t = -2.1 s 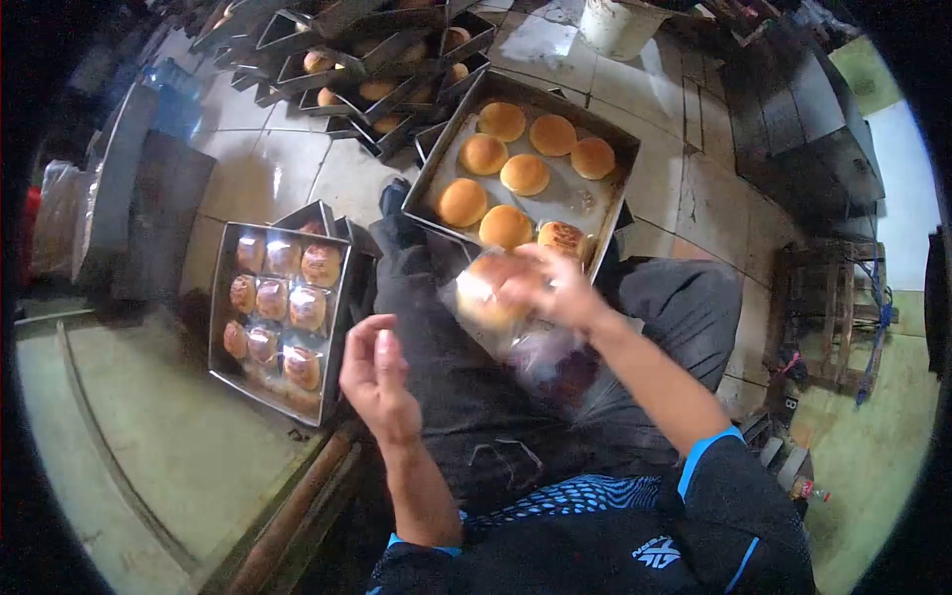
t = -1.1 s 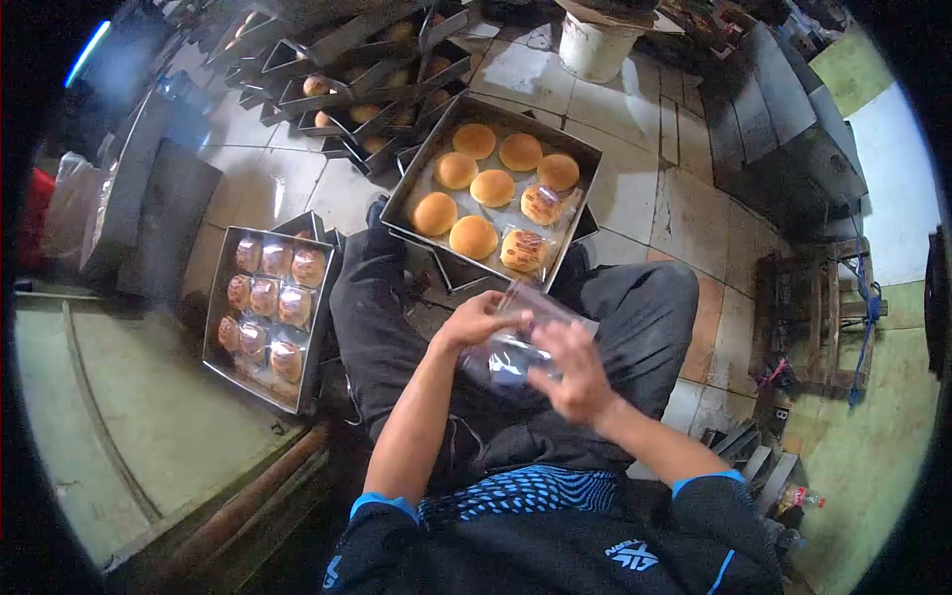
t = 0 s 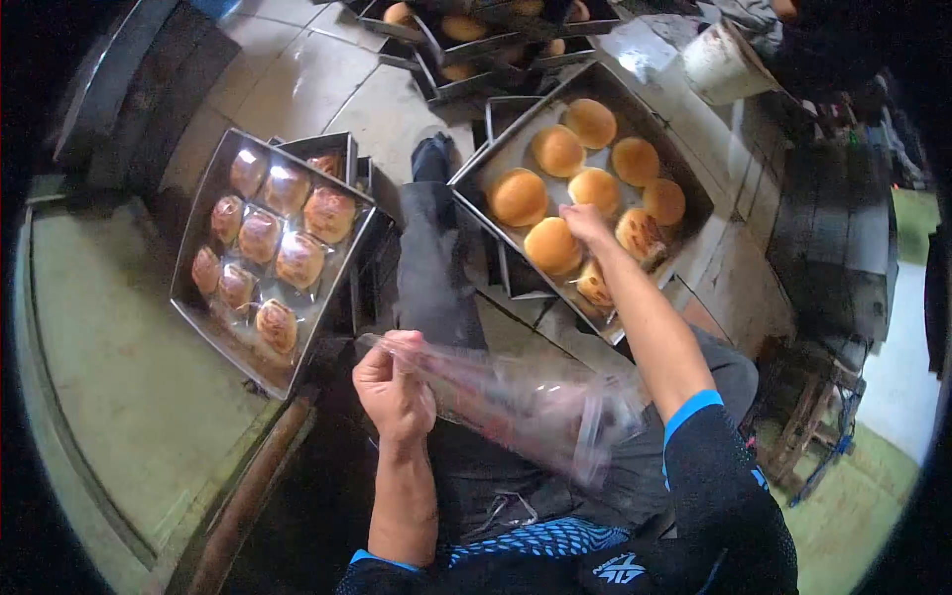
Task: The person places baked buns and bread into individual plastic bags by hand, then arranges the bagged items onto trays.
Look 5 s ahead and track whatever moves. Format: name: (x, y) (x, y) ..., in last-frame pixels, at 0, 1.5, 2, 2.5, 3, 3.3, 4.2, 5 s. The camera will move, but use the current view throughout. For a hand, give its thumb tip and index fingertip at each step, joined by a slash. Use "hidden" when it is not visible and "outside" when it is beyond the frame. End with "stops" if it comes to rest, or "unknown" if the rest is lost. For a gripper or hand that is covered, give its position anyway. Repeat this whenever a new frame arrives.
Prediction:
round golden bun: (553, 245) (492, 415) (458, 373) (524, 477) (481, 366) (470, 386) (567, 235) (567, 235)
clear printed plastic bag: (498, 405) (457, 330) (435, 332) (506, 442) (476, 355) (464, 380) (567, 235) (567, 235)
left hand: (400, 342)/(410, 336) (479, 560)/(547, 467) (426, 513)/(512, 425) (505, 591)/(493, 550) (475, 448)/(455, 441) (427, 464)/(429, 466) (590, 400)/(582, 360) (573, 419)/(557, 364)
right hand: (557, 208)/(558, 222) (570, 572)/(559, 573) (592, 573)/(586, 559) (652, 547)/(664, 542) (525, 443)/(539, 427) (544, 422)/(544, 440) (635, 319)/(630, 327) (583, 510)/(583, 509)

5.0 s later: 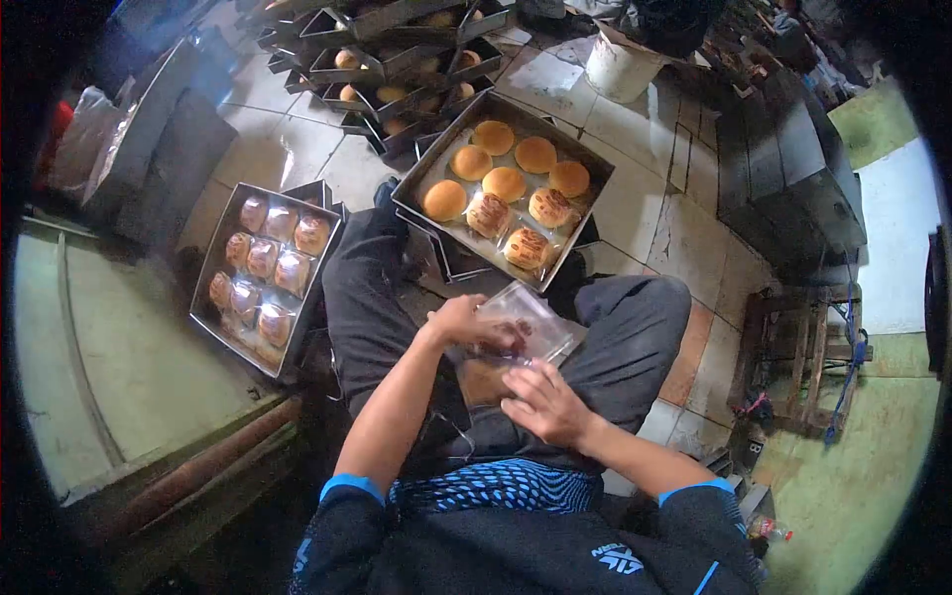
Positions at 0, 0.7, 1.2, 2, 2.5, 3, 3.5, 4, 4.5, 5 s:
round golden bun: (503, 183) (503, 183) (507, 185) (432, 276) (419, 251) (367, 248) (454, 329) (386, 291) (411, 342) (432, 268)
clear printed plastic bag: (513, 335) (440, 275) (416, 287) (412, 253) (415, 251) (370, 261) (452, 332) (389, 302) (410, 345) (430, 269)
left hand: (501, 341)/(483, 304) (371, 238)/(375, 243) (340, 231)/(348, 239) (370, 250)/(389, 211) (366, 269)/(401, 226) (315, 245)/(365, 211) (402, 311)/(403, 312) (342, 302)/(341, 303) (361, 361)/(366, 369) (331, 260)/(336, 254)
right hand: (516, 411)/(510, 402) (492, 227)/(489, 222) (515, 161)/(520, 174) (466, 339)/(438, 288) (452, 349)/(429, 297) (492, 475)/(492, 467) (472, 288)/(473, 274) (412, 279)/(419, 271) (447, 323)/(454, 343) (431, 249)/(445, 226)

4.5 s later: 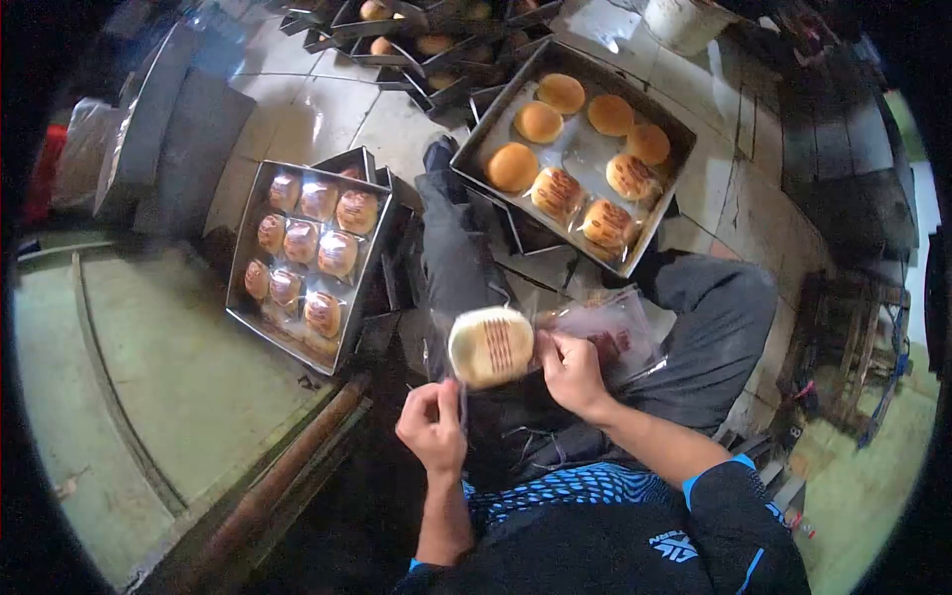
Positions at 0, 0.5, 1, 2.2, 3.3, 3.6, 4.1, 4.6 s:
round golden bun: (491, 347) (511, 259) (584, 143) stops
round golden bun: (512, 167) (512, 167) (512, 167) (512, 167) (614, 249) (614, 354) (591, 335) (516, 424)
clear printed plastic bag: (488, 347) (508, 260) (584, 143) stops
clear printed plastic bag: hidden hidden hidden (553, 303) (503, 269) (496, 297) (490, 296) (423, 341)
left hand: (442, 385)/(446, 391) (404, 288)/(408, 277) (482, 278)/(476, 271) (473, 260)/(477, 253) (444, 272)/(446, 264) (458, 320)/(465, 321) (471, 340)/(460, 298) (394, 548)/(469, 334)
right hand: (539, 335)/(545, 354) (526, 255)/(535, 218) (638, 313)/(644, 311) (650, 278)/(648, 267) (645, 271)/(612, 229) (649, 406)/(623, 339) (633, 414)/(632, 341) (595, 506)/(547, 513)

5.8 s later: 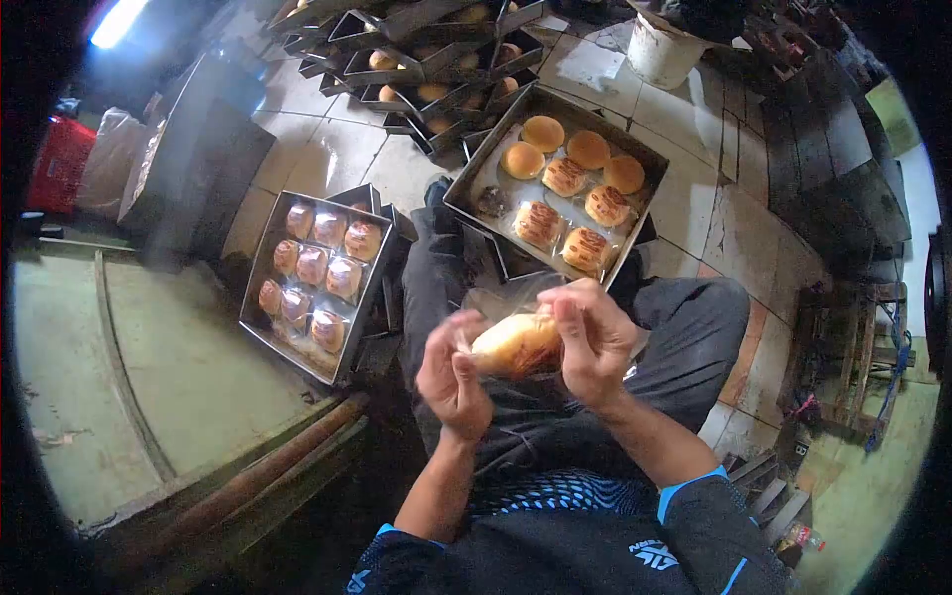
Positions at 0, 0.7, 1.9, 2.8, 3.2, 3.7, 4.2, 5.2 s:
round golden bun: (516, 345) (462, 310) (500, 190) stops
round golden bun: (623, 174) (623, 174) (623, 174) (623, 174) (623, 174) (623, 174) (622, 172) (561, 288)
clear printed plastic bag: (513, 342) (468, 314) (500, 190) stops
clear printed plastic bag: hidden hidden hidden (574, 340) (582, 349) (547, 284) (477, 272) (485, 286)
left hand: (464, 347)/(464, 311) (412, 311)/(408, 314) (554, 315)/(532, 285) (549, 353)/(542, 327) (541, 376)/(531, 317) (488, 267)/(493, 269) (414, 240)/(421, 253) (434, 264)/(436, 261)
right hand: (547, 311)/(542, 305) (439, 294)/(446, 291) (556, 221)/(562, 227) (621, 332)/(613, 324) (645, 357)/(647, 353) (633, 274)/(630, 269) (635, 160)/(651, 166) (591, 291)/(579, 259)

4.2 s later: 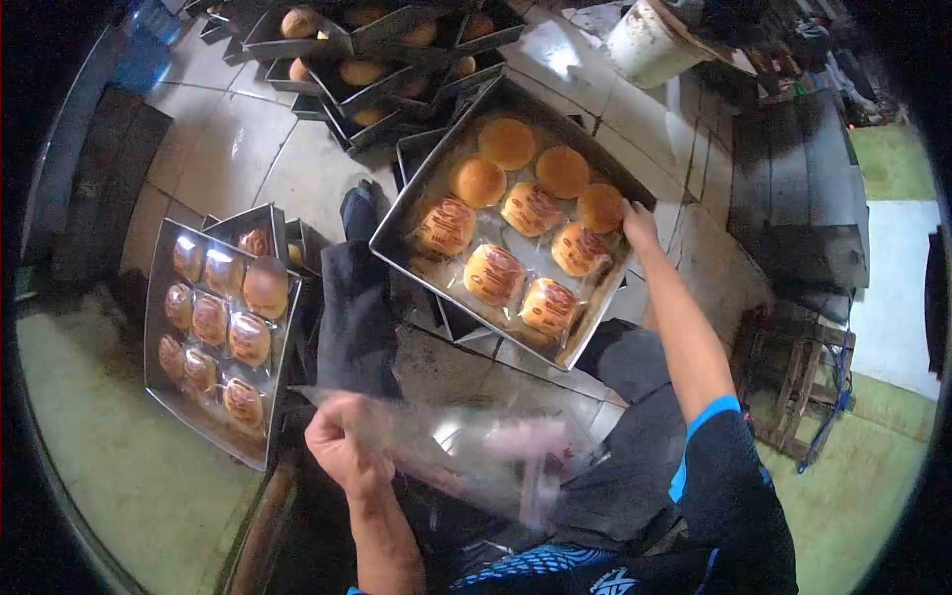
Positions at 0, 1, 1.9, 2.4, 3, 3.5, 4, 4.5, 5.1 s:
round golden bun: (601, 207) (568, 486) outside (396, 489) (491, 517) (463, 580) (407, 455) (421, 511) (604, 223)
clear printed plastic bag: (454, 451) (449, 434) outside (399, 470) (486, 511) (470, 586) (403, 447) (424, 510) (604, 223)
left hand: (352, 405)/(363, 411) (402, 476)/(400, 463) outside outside/(415, 539) (434, 575)/(495, 521) outside (358, 502)/(356, 496) (381, 563)/(384, 560) (438, 496)/(433, 492)
right hand: (621, 197)/(633, 200) (623, 532)/(612, 487) outside outside outside outside (413, 494)/(437, 485) (514, 496)/(518, 494) (636, 248)/(638, 244)

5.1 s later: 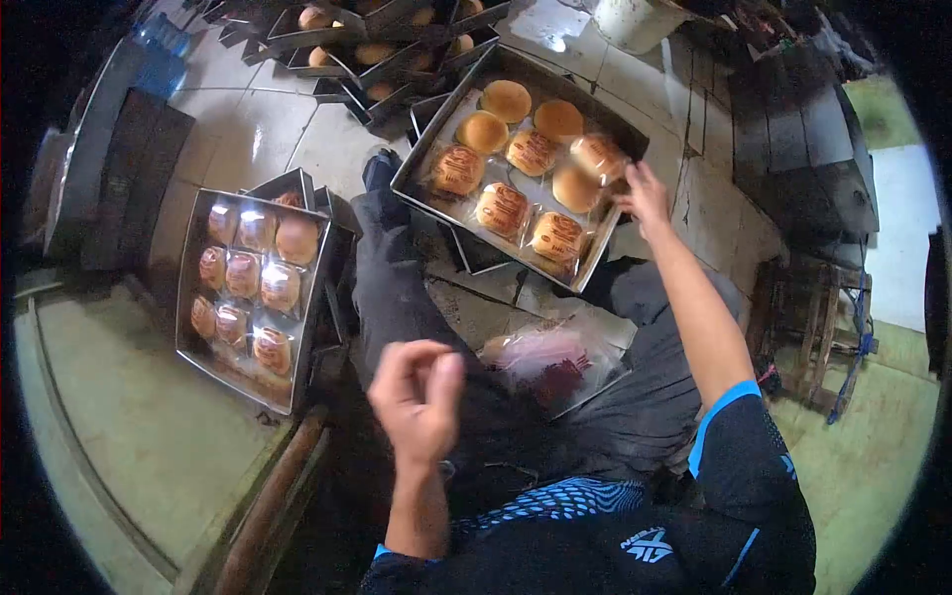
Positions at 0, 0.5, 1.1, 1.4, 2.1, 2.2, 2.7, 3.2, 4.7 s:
round golden bun: (558, 120) (558, 120) (558, 120) (558, 120) (554, 118) (558, 121) (564, 201) (540, 443) (440, 379)
clear printed plastic bag: hidden (580, 361) (585, 373) (602, 369) (444, 313) (441, 347) (446, 262) (465, 405) (446, 388)
left hand: (447, 358)/(442, 356) (558, 355)/(555, 345) (547, 375)/(517, 377) (543, 369)/(524, 348) (351, 277)/(366, 287) (341, 282)/(356, 290) (382, 265)/(388, 260) (456, 501)/(447, 353) (375, 406)/(426, 319)
right hand: (624, 165)/(628, 166) (613, 350)/(619, 343) (645, 339)/(642, 332) (689, 337)/(688, 330) (548, 119)/(559, 111) (545, 108)/(558, 98) (604, 209)/(576, 186) (564, 478)/(550, 493) (557, 581)/(556, 574)

